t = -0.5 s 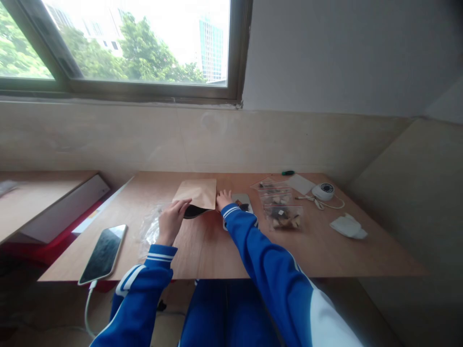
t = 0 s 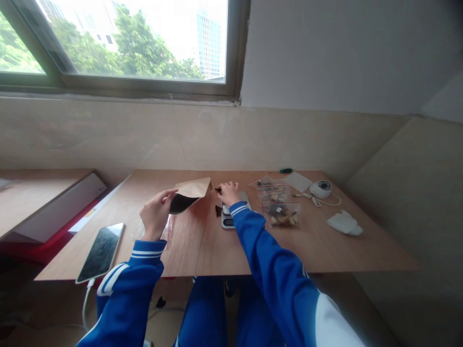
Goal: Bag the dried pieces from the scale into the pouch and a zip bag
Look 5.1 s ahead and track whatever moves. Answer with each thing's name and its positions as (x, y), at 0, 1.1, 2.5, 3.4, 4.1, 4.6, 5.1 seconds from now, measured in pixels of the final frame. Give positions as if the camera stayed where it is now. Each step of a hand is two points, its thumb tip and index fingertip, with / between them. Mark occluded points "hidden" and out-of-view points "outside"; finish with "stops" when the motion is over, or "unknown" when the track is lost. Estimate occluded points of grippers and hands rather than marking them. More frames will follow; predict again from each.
brown paper pouch: (190, 194) (195, 201) (196, 209) (191, 203) (185, 200) (190, 201) (193, 201)
dark dried peel piece: (218, 210) (218, 210) (218, 210) (218, 210) (211, 200) (233, 191) hidden
left hand: (174, 193)/(175, 190) (187, 199)/(190, 195) (191, 208)/(195, 204) (177, 200)/(183, 196) (163, 200)/(171, 193) (174, 203)/(181, 197) (178, 209)/(182, 204)
right hand: (219, 193)/(219, 190) (236, 195)/(234, 194) (190, 217)/(188, 215) (230, 208)/(227, 208) (214, 208)/(210, 206) (237, 191)/(234, 191) (261, 210)/(254, 207)

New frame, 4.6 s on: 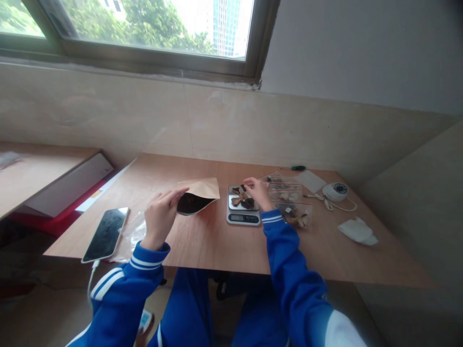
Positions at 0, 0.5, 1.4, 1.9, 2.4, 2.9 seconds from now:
brown paper pouch: (198, 195) (199, 195) (208, 199) (200, 205) (200, 210) (203, 206)
left hand: (179, 195)/(187, 188) (183, 201)/(188, 196) (201, 210)/(202, 203) (198, 225)/(204, 216) (196, 223)/(201, 215) (198, 209)/(201, 204)
right hand: (246, 185)/(242, 185) (269, 208)/(262, 205) (233, 238)/(220, 232) unknown

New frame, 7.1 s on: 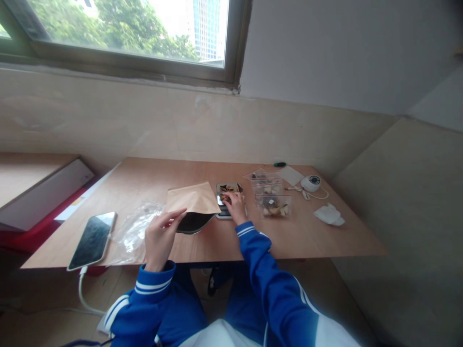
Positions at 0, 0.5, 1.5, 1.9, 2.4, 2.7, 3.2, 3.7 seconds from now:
left hand: (184, 215)/(184, 210) (185, 213)/(186, 209) (181, 219)/(182, 214) (184, 216)/(184, 212) (187, 221)/(187, 216) stops
right hand: (224, 201)/(223, 195) (212, 235)/(203, 232) (223, 205)/(220, 202) (212, 241)/(199, 243) (190, 234)/(184, 225) unknown

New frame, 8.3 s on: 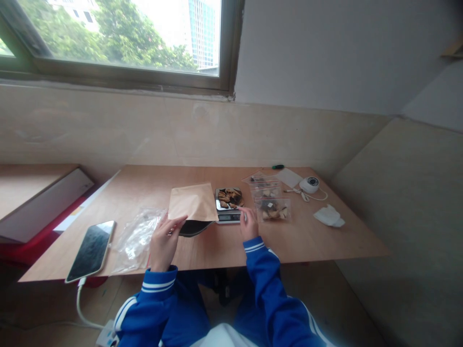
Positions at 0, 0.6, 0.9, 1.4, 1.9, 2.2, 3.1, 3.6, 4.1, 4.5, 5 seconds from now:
clear zip bag: hidden hidden hidden hidden hidden hidden hidden hidden (141, 232) (143, 231) (192, 227)
tan dried peel piece: hidden hidden hidden hidden hidden (209, 233) (231, 205) hidden hidden hidden hidden
left hand: (183, 222)/(186, 217) (182, 224)/(185, 220) (183, 224)/(186, 220) (183, 225)/(186, 219) (182, 225)/(185, 220) (171, 224)/(174, 218) (172, 228)/(174, 222) (176, 228)/(180, 224) (160, 230)/(161, 224) (154, 233)/(154, 235) (191, 225)/(188, 224)
right hand: (243, 213)/(238, 209) (254, 225)/(249, 224) (234, 235)/(226, 232) (187, 230)/(184, 220) (190, 232)/(181, 227) (208, 234)/(205, 225) (234, 216)/(227, 208) (245, 225)/(237, 220) (252, 228)/(243, 225) (252, 228)/(244, 225) (200, 229)/(199, 223)

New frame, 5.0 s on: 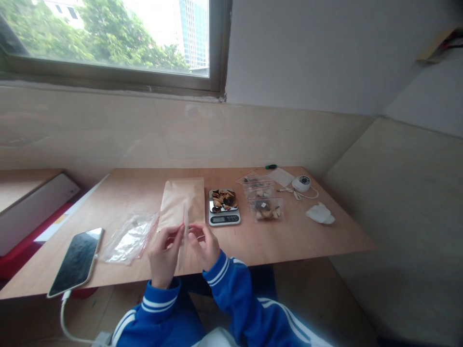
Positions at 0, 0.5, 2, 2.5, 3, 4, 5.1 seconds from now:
clear zip bag: (184, 231) (198, 223) (198, 218) (200, 219) (205, 219) (189, 227) (193, 226)
handful of dried peel pieces: (224, 203) (224, 203) (226, 203) (227, 202) (216, 199) (188, 228) (193, 229)
left hand: (182, 230)/(180, 229) (203, 237)/(207, 223) (189, 213)/(186, 218) (189, 216)/(187, 220) (195, 218)/(192, 218) (175, 222)/(173, 223) (182, 220)/(180, 225)
right hand: (192, 234)/(192, 227) (208, 226)/(199, 224) (227, 207)/(225, 204) (228, 202)/(226, 200) (215, 204)/(214, 197) (220, 203)/(214, 199) (222, 201)/(221, 193)

